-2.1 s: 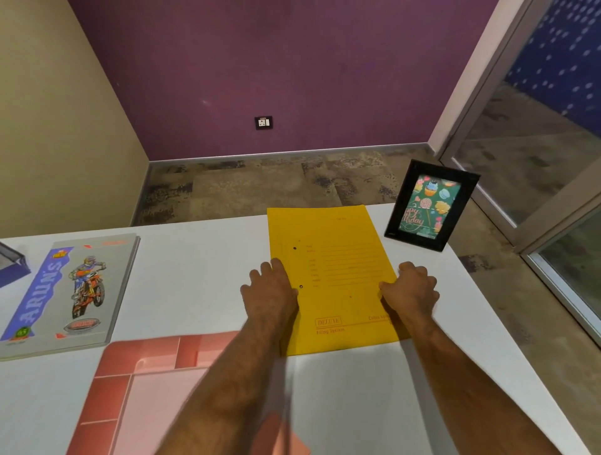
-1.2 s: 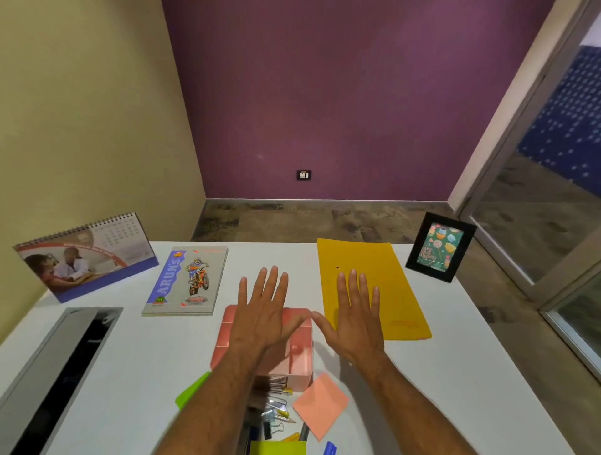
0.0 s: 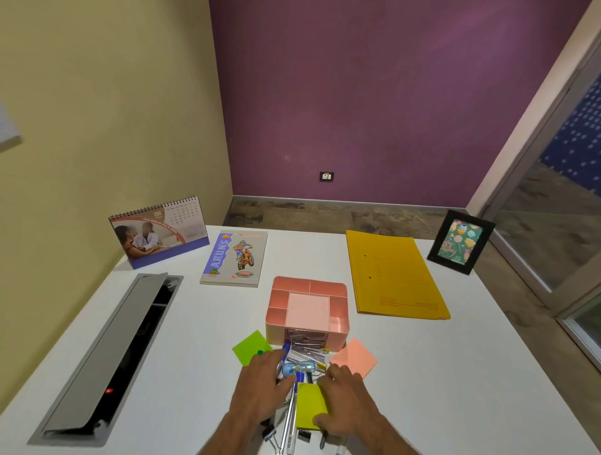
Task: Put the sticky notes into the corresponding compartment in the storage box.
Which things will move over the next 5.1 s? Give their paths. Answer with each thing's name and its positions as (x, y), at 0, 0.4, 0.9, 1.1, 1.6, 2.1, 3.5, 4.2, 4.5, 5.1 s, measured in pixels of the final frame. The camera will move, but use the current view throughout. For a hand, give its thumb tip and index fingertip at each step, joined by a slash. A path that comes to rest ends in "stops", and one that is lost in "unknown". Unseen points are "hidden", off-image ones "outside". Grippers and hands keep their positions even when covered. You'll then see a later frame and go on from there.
yellow sticky note pad: (310, 406) (316, 407) (322, 322) (310, 281) (301, 276) (292, 282) (281, 267) stops
pink sticky note pad: (356, 358) (356, 358) (349, 366) (354, 365) (354, 366) (356, 363) (299, 275) (292, 285) stops
green sticky note pad: (252, 347) (252, 347) (252, 347) (252, 347) (252, 347) (252, 347) (252, 347) (257, 349) (252, 338) (271, 287)
left hand: (295, 373)/(288, 352) (306, 395)/(298, 370) (305, 318)/(309, 312) (295, 280)/(299, 273) (284, 282)/(290, 283) (274, 286)/(282, 285) (256, 317)/(247, 310) (250, 353)/(240, 343) (244, 338)/(242, 335) (260, 291)/(256, 287)
right hand: (314, 418)/(320, 384) (317, 398)/(323, 391) (355, 346)/(361, 350) (357, 368)/(377, 355) (356, 372)/(378, 358) (373, 359)/(379, 353) (313, 269)/(310, 267) (307, 288)/(305, 283) (303, 294)/(303, 285) (282, 292)/(281, 279)

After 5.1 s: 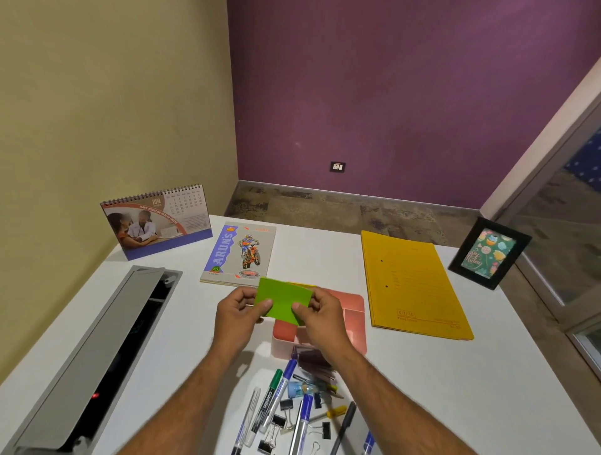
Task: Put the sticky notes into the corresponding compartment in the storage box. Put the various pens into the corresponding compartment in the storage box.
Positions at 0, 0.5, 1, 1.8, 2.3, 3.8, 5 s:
green sticky note pad: (283, 300) (308, 285) (300, 295) stops
blue-capped glue bottle: (302, 388) (302, 388) (302, 388) (302, 388) (303, 381) (290, 311) (286, 311)
silver and yellow stapler: (316, 378) (316, 378) (316, 378) (316, 378) (316, 378) (318, 376) (330, 367)
left hand: (269, 303)/(264, 298) (242, 366)/(234, 355) (246, 377)/(237, 346) (245, 371)/(241, 353) (286, 376)/(286, 357) (291, 310)/(283, 301) (333, 385)/(335, 341)
right hand: (294, 306)/(294, 291) (309, 292)/(309, 272) (307, 301)/(306, 292) (324, 408)/(314, 393) (317, 400)/(315, 388) (332, 388)/(333, 383) (336, 394)/(336, 375)

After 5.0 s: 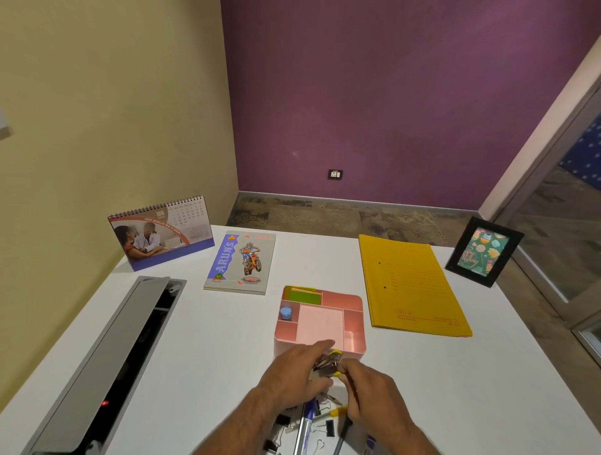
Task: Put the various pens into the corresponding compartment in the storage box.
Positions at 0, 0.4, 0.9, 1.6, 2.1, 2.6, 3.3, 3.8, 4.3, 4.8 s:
silver and yellow stapler: (330, 364) (296, 318) (283, 320) (284, 328) stops
gray pencil: (331, 399) (316, 390) (315, 387) (336, 372) (363, 320) (369, 332) (358, 345) hidden hidden hidden
yellow-capped pen: (329, 414) (329, 414) (329, 414) (329, 414) (329, 414) (329, 414) (335, 421) (342, 396) (357, 354) (371, 332)
dark gray pen: (342, 437) (342, 437) (342, 437) (342, 437) (342, 437) (342, 437) (342, 437) (342, 437) (342, 437) (352, 428)
left hand: (333, 382)/(334, 340) (302, 337)/(303, 308) (294, 331)/(291, 309) (290, 331)/(285, 312) (331, 370)/(327, 364) (323, 419)/(317, 410) (315, 420)/(312, 400) (326, 402)/(323, 391) (352, 369)/(343, 359) (349, 447)/(334, 426)
right hand: (336, 390)/(335, 372) (338, 384)/(335, 379) (337, 402)/(338, 396) (358, 375)/(349, 366) (378, 327)/(372, 320) (379, 336)/(378, 336) (357, 344)/(356, 333) (372, 358)/(374, 349) (362, 341)/(365, 330) (371, 325)/(375, 315)

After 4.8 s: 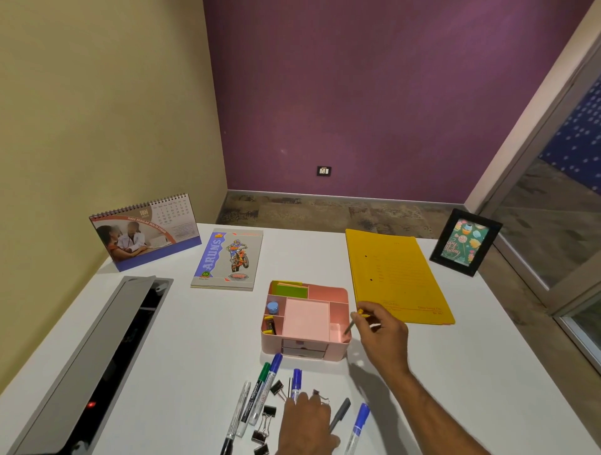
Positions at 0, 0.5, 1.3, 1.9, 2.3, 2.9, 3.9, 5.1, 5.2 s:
yellow-capped pen: (354, 322) (345, 336) (337, 337) (332, 338) stops
dark gray pen: (338, 416) (342, 403) (335, 335) (351, 315) (345, 335) hidden (341, 340) stops
gray pencil: (289, 387) (289, 387) (289, 387) (289, 387) (287, 404) (322, 360) (345, 327) hidden hidden
green-capped marker: (255, 393) (255, 393) (255, 393) (255, 393) (255, 393) (255, 393) (262, 377) (311, 326) (317, 313)
left hand: (336, 434)/(321, 414) (335, 411)/(325, 409) (323, 355)/(323, 353) (299, 399)/(290, 389) (296, 400)/(288, 395) (322, 365)/(320, 366) (268, 381)/(262, 380) (312, 333)/(310, 319) (300, 330)/(295, 324)
right hand: (355, 315)/(358, 305) (345, 327)/(345, 317) (337, 327)/(342, 311) (354, 314)/(358, 304) (345, 334)/(349, 321) (330, 334)/(333, 329) (356, 317)/(356, 310) (316, 313)/(316, 302) (325, 298)/(331, 288)

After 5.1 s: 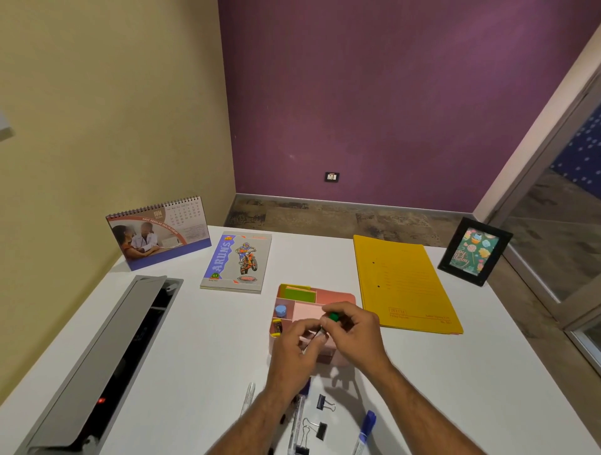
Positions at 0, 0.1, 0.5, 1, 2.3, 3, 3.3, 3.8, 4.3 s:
green-capped marker: (322, 328) (328, 315) (353, 297) (349, 302) hidden hidden hidden hidden hidden
white marker with black cap: (248, 399) (248, 399) (248, 399) (248, 412) (348, 293) (345, 303) stops
blue-capped marker: (280, 379) (280, 379) (280, 379) (280, 379) (281, 375) (292, 359) (308, 331) (331, 302) (356, 290)
left hand: (320, 336)/(319, 323) (309, 333)/(304, 327) (257, 388)/(247, 379) (254, 383)/(260, 374) (279, 391)/(271, 384) (286, 370)/(290, 367) (304, 345)/(307, 339) (319, 349)/(310, 340) (374, 423)/(354, 416)
right hand: (324, 317)/(325, 306) (334, 303)/(340, 292) (354, 296)/(355, 288) (356, 308)/(347, 296) (352, 290)/(354, 280) (351, 301)/(347, 297) (321, 312)/(321, 303) (340, 293)/(343, 281) (353, 290)/(357, 279)

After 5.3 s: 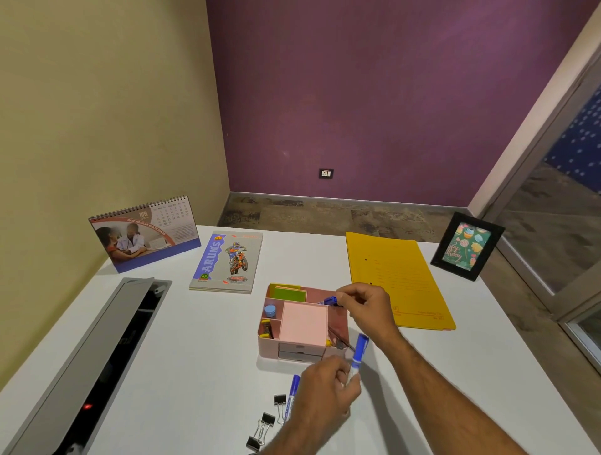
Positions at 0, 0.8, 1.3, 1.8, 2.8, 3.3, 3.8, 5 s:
blue-capped marker: (357, 359) (330, 287) (319, 284) (315, 296) (322, 300) (331, 295) hidden hidden
blue-capped marker: (291, 399) (291, 399) (291, 399) (291, 399) (299, 371) (309, 322) (319, 288) (323, 300)
left hand: (361, 378)/(351, 381) (271, 326)/(265, 318) (255, 391)/(244, 364) (260, 391)/(247, 370) (305, 373)/(299, 371) (307, 332)/(306, 325) (240, 370)/(232, 352) (260, 383)/(251, 357)
right hand: (340, 295)/(337, 296) (334, 278)/(339, 270) (324, 280)/(328, 273) (321, 293)/(321, 284) (332, 301)/(331, 294) (307, 325)/(306, 307) (326, 279)/(329, 272) (319, 301)/(322, 292)

